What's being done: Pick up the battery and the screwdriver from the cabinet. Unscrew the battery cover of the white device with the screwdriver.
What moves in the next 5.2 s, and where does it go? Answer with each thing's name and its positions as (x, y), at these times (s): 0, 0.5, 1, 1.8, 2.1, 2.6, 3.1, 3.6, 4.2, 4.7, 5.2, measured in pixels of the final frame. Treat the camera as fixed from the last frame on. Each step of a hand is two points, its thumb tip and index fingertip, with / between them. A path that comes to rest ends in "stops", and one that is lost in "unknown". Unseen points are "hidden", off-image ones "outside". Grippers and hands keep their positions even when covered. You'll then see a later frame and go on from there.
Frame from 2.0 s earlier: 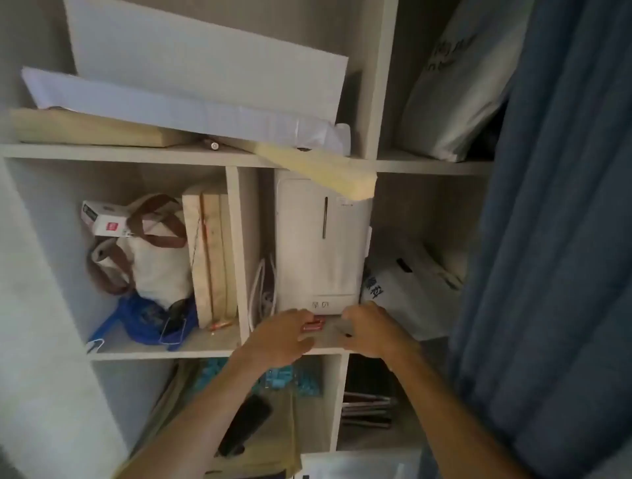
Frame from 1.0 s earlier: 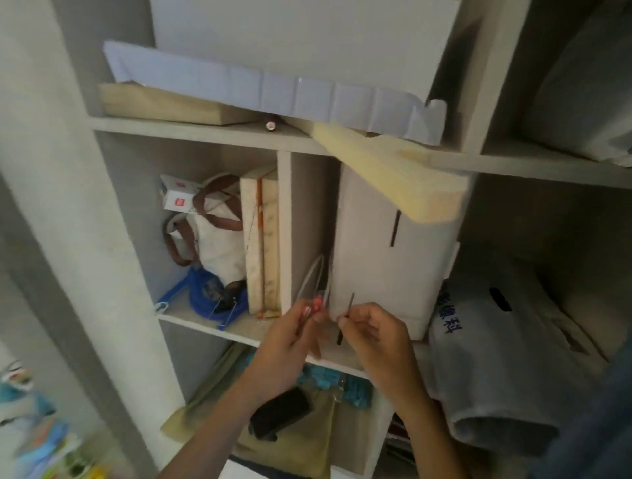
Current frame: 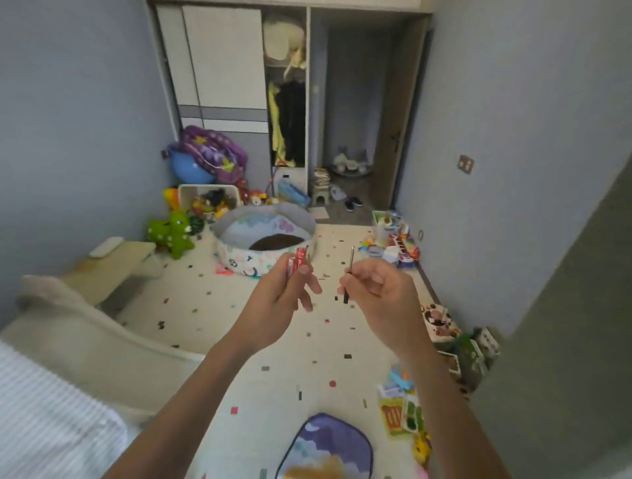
red AA battery: (300, 258) (264, 171) (228, 144) (132, 124) (92, 131) (53, 134) (58, 163) (94, 237) (110, 253) stops
red AA battery: (291, 264) (259, 177) (225, 151) (128, 133) (88, 140) (51, 146) (56, 176) (92, 247) (109, 263) (108, 264) hidden
small black-handled screwdriver: (349, 277) (294, 183) (244, 151) (149, 132) (109, 139) (65, 146) (70, 177) (101, 240) (109, 246) (110, 246) (120, 243)
white plastic device: (106, 247) (106, 247) (106, 247) (106, 247) (106, 247) (106, 247) (106, 247) (106, 247) (106, 247) (110, 245) (122, 247)
left hand: (304, 263)/(310, 276) (266, 175)/(272, 182) (230, 148)/(236, 150) (130, 133)/(137, 134) (90, 140)/(97, 142) (53, 144)/(59, 148) (57, 172)/(63, 179) (93, 245)/(98, 247) (111, 261)/(104, 263) (107, 253)/(98, 253) (124, 251)/(106, 249)
right hand: (347, 278)/(348, 275) (294, 184)/(294, 183) (244, 154)/(244, 151) (149, 133)/(149, 131) (110, 141)/(110, 139) (66, 147)/(65, 146) (70, 178)/(69, 177) (102, 242)/(102, 240) (110, 247)/(110, 246) (111, 246)/(111, 246) (121, 243)/(121, 243)

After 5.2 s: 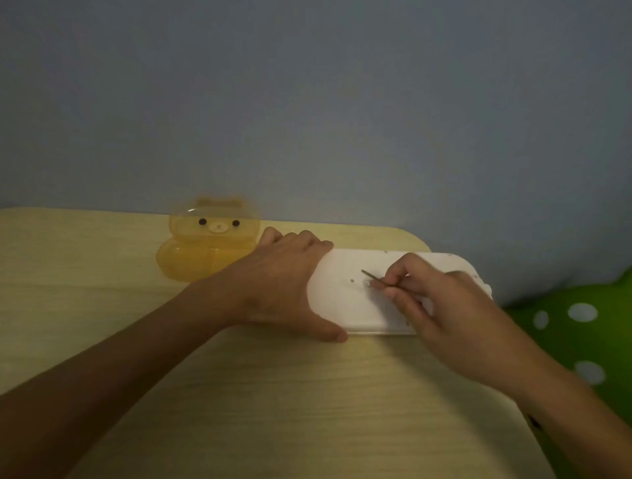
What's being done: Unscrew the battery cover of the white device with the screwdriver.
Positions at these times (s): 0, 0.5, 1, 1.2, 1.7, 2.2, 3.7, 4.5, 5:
small black-handled screwdriver: (387, 283) (386, 332) (377, 347) (360, 347) (348, 348) (346, 360) (355, 269) (328, 301) (328, 301)
white plastic device: (397, 291) (381, 370) (375, 378) (377, 378) (370, 383) (368, 384) (371, 385) (369, 385) (364, 386)
left hand: (349, 336)/(336, 249) (323, 444)/(309, 310) (310, 463)/(302, 320) (311, 460)/(303, 319) (303, 464)/(298, 323) (301, 463)/(299, 322) (300, 465)/(300, 320) (298, 460)/(296, 320) (281, 443)/(292, 323)
right hand: (388, 289)/(389, 290) (405, 331)/(390, 324) (379, 340)/(381, 340) (357, 325)/(361, 333) (356, 315)/(341, 314) (342, 323)/(321, 297) (372, 260)/(366, 244) (370, 313)/(340, 319) unknown

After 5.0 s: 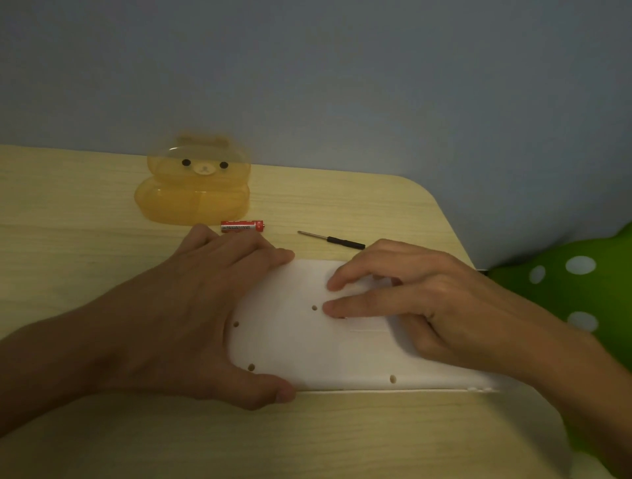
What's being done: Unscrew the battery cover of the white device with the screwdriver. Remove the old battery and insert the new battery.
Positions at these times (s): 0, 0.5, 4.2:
left hand: (280, 382)/(290, 265) (293, 387)/(297, 264) unknown

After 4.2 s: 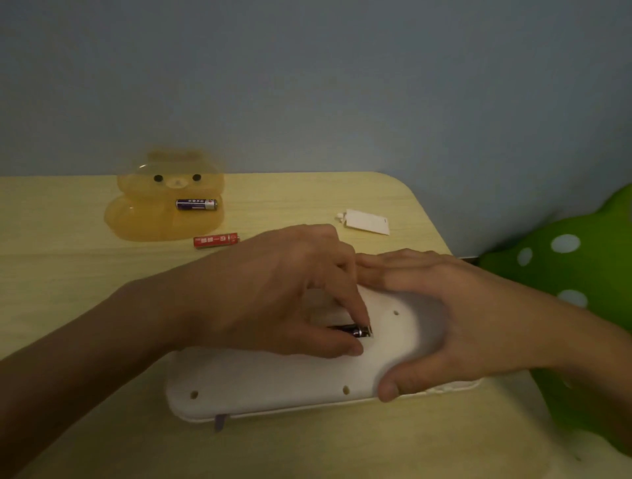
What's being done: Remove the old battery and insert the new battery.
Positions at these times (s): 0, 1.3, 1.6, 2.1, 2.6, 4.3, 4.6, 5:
red AA battery: (215, 240) (215, 240) (215, 240) hidden hidden (339, 314) stops
red AA battery: hidden (224, 267) (224, 267) (224, 267) hidden (235, 246) (309, 298) (338, 330)

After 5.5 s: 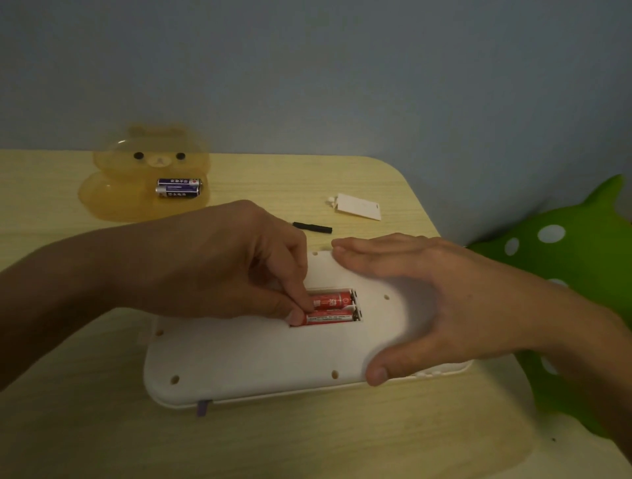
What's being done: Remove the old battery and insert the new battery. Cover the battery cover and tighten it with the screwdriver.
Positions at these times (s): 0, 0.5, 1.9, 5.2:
small black-handled screwdriver: (304, 226) (304, 226) (304, 226) (274, 278)
white plastic device: (310, 329) (314, 327) (314, 327) (331, 313)
white battery cover: (355, 206) (355, 206) (312, 291) (315, 307)
left hand: (303, 322)/(321, 313) (321, 321)/(335, 311) (303, 325)/(300, 279) (242, 382)/(287, 253)
right hand: (373, 384)/(324, 245) (368, 362)/(321, 247) (359, 369)/(318, 248) (273, 247)/(250, 239)

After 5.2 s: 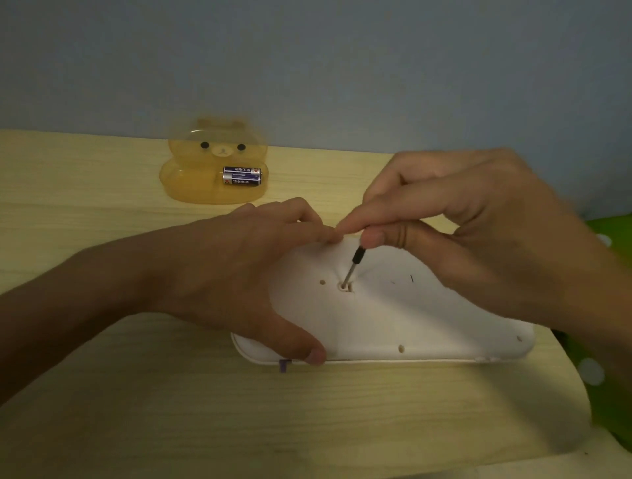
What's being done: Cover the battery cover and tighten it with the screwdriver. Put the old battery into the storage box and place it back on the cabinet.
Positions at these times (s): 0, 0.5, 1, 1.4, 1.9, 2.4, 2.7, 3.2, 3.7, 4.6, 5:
small black-handled screwdriver: (358, 254) (351, 254) (356, 251) (362, 247) (357, 251) (365, 159) (330, 185) (332, 197) (331, 196) (329, 194) outside
dark blue AA battery: (242, 172) (242, 172) (242, 172) (242, 172) (242, 172) (242, 172) (242, 172) (242, 172) (242, 172) (242, 172) outside
dark blue AA battery: (241, 180) (241, 180) (241, 180) (241, 180) (241, 180) (241, 180) (241, 180) (241, 180) (241, 180) (241, 180) outside
yellow bear-face storage box: (216, 164) (216, 164) (216, 164) (216, 164) (216, 164) (216, 164) (216, 164) (213, 156) (208, 175) (229, 178) outside
right hand: (359, 227)/(337, 218) (345, 228)/(340, 201) (364, 224)/(353, 198) (368, 223)/(368, 205) (354, 225)/(349, 203) (388, 133)/(384, 123) (348, 180)/(354, 178) (311, 169)/(316, 171) (252, 163)/(265, 159) (334, 200)/(335, 199) outside

